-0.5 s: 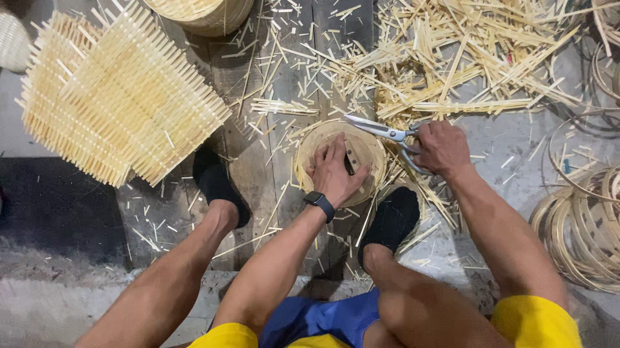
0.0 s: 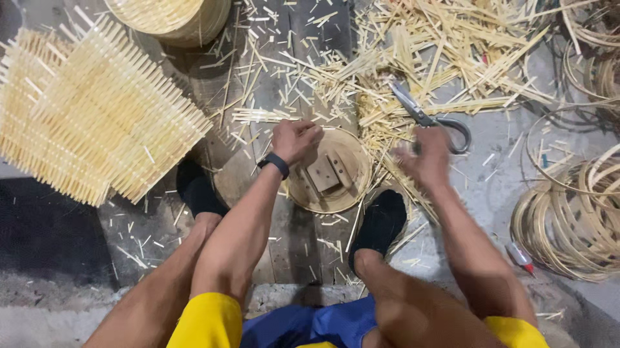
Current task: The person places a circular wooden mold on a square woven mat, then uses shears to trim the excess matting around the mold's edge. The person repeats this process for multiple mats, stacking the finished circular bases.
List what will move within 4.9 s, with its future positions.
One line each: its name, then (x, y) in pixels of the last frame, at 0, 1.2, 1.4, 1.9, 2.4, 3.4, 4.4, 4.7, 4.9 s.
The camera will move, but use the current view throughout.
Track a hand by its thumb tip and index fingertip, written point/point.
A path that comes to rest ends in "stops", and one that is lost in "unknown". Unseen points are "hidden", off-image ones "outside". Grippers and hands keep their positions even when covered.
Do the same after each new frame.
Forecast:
round wooden mold: (327, 171) (331, 171) (331, 167) (331, 171) (332, 170) (327, 166) (325, 155) stops
round woven bamboo base: (327, 172) (328, 173) (327, 170) (326, 175) (326, 174) (323, 170) (314, 155) (306, 159) (308, 157)
left hand: (319, 132)/(312, 127) (292, 173)/(290, 171) (294, 170)/(292, 169) (293, 180)/(290, 182) (293, 183)/(293, 185) (278, 172)/(294, 163) (287, 147)/(287, 134) (305, 157)/(296, 147) (305, 143)/(304, 135)
right hand: (395, 151)/(413, 135) (368, 169)/(370, 168) (368, 167)/(370, 166) (368, 168)/(371, 167) (369, 164)/(369, 165) (366, 182)/(361, 179) (353, 170)/(374, 129) (319, 191)/(333, 143) (324, 192)/(330, 153)

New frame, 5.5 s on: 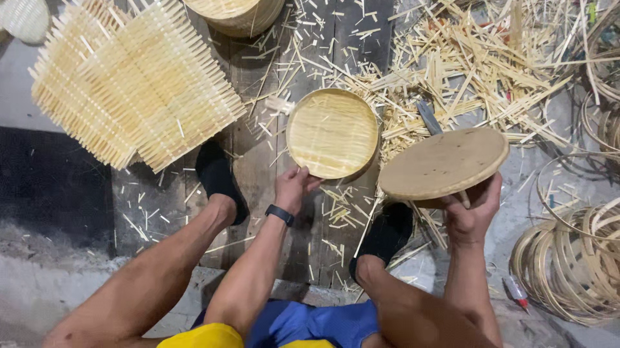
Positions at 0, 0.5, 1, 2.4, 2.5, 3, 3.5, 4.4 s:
round wooden mold: (444, 165) (439, 170) (439, 167) (333, 145) (332, 145) hidden hidden hidden
round woven bamboo base: (332, 133) (346, 126) outside outside outside hidden hidden hidden
square woven bamboo mat: (158, 85) (158, 85) (158, 85) (153, 66) (133, 63) (350, 148) (342, 142) (359, 144)
left hand: (306, 168)/(310, 165) (316, 173)/(331, 159) (233, 9)/outside (189, 120)/(185, 114) (160, 105)/(164, 98) (322, 201)/(340, 193) (293, 139)/(290, 135) (344, 110)/(357, 109)
right hand: (445, 194)/(479, 160) (443, 199)/(476, 164) (442, 195)/(477, 163) (380, 166)/(370, 172) (387, 170)/(376, 173) (408, 155)/(398, 155) (385, 151)/(389, 145) (466, 213)/(461, 204)

